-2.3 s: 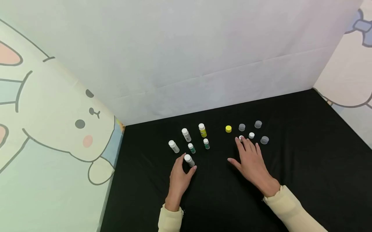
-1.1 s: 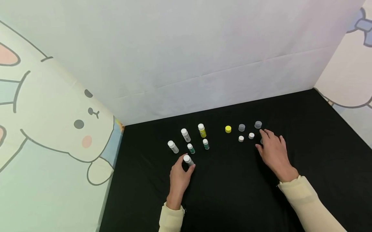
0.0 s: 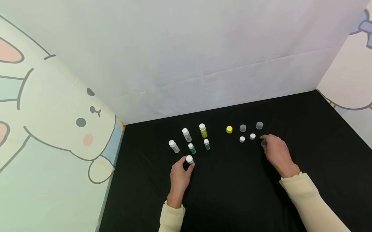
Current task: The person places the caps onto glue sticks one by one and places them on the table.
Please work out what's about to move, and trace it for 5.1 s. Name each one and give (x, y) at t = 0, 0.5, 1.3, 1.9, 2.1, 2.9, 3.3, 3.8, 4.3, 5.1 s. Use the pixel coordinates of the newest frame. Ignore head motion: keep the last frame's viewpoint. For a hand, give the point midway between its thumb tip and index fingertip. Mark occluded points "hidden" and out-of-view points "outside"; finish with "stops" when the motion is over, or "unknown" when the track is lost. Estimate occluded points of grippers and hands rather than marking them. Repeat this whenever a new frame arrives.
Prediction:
white glue stick: (190, 160) (193, 163) (201, 164) (206, 163) (207, 163) (208, 161) (209, 160) (210, 161) stops
clear plastic cap: (264, 142) (260, 144) (239, 150) (226, 156) (222, 157) (214, 161) stops
left hand: (192, 162) (196, 164) (202, 164) (205, 164) (206, 163) (209, 161) (211, 160) (213, 160) (214, 161) (216, 161)
right hand: (265, 143) (261, 145) (239, 152) (227, 158) (223, 160) (215, 167) stops

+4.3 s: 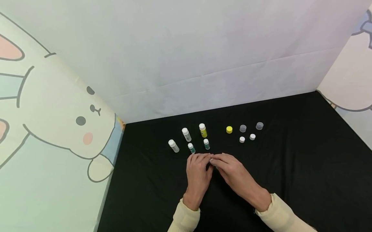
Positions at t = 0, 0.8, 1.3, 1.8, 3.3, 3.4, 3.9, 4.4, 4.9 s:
white glue stick: (210, 162) (212, 162) (212, 162) (208, 163) (208, 163) (207, 163) (206, 165) (200, 167) (193, 168)
clear plastic cap: (213, 162) (215, 162) (215, 163) (214, 165) (215, 164) (215, 164) (212, 163) (205, 162) (198, 163)
left hand: (214, 161) (215, 161) (215, 162) (214, 164) (213, 164) (213, 164) (209, 165) (202, 168) (195, 170)
right hand: (214, 167) (216, 165) (216, 166) (215, 167) (214, 167) (214, 166) (212, 166) (216, 163) (224, 159)

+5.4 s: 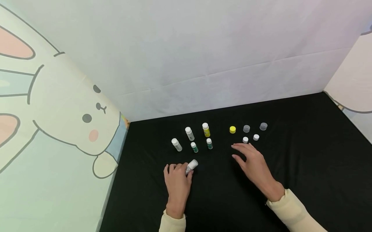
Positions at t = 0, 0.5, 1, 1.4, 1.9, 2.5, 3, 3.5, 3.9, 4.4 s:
white glue stick: (189, 169) (184, 170) (179, 171) (173, 173) (169, 174) (165, 175) stops
clear plastic cap: (194, 163) (188, 164) (182, 165) (177, 166) (172, 167) (168, 168) (165, 170) stops
left hand: (190, 170) (185, 172) (179, 173) (175, 175) (170, 176) (165, 179) (162, 181) (161, 181) (162, 178) (165, 171)
right hand: (235, 153) (244, 148) (251, 144) (255, 141) stops

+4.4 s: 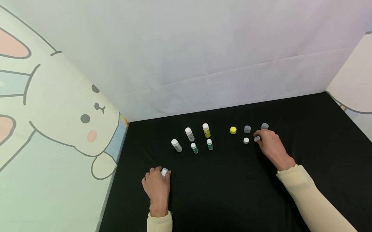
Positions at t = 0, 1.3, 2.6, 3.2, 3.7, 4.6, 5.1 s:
white glue stick: (163, 175) (160, 182) stops
small white cap: (257, 139) (255, 138) (239, 146) (231, 150) (228, 151) (224, 153) (220, 155)
left hand: (164, 173) (185, 159) (192, 155) (193, 152) (194, 150) (198, 150) (201, 153)
right hand: (258, 140) (256, 140) (239, 147) (231, 152) (228, 154) (223, 157) (220, 158)

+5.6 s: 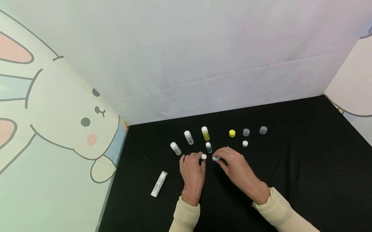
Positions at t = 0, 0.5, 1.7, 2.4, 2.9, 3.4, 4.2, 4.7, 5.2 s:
small green glue stick: (202, 158) (206, 159) (209, 161) (210, 161) (210, 162) (211, 164) (210, 163) (208, 163) (203, 163)
small white cap: (216, 158) (214, 158) (213, 161) (214, 160) (214, 161) (215, 165) (214, 163) (212, 162) (208, 161)
left hand: (204, 158) (207, 160) (211, 162) (212, 161) (214, 162) (215, 165) (212, 165) (210, 164) (205, 164)

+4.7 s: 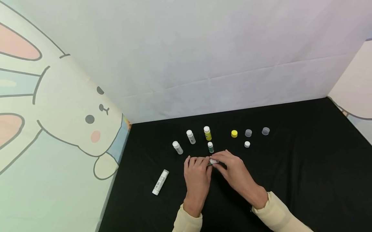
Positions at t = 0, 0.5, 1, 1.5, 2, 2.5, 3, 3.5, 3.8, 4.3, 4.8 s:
small green glue stick: (209, 162) (205, 163) (200, 164) (194, 165) (189, 166) (185, 168) (181, 169) (178, 171) (176, 173) stops
small white cap: (214, 161) (210, 160) (204, 161) (198, 161) (193, 162) (188, 163) (184, 165) (180, 167) (179, 168) (177, 170) (176, 171)
left hand: (212, 163) (207, 163) (202, 164) (196, 164) (191, 166) (185, 168) (182, 171) (178, 173) (176, 175) (174, 177) (173, 179)
right hand: (213, 164) (216, 162) (219, 162) (222, 161) (225, 159) (228, 158) (230, 157) (235, 154) (238, 153) (242, 150) (247, 148)

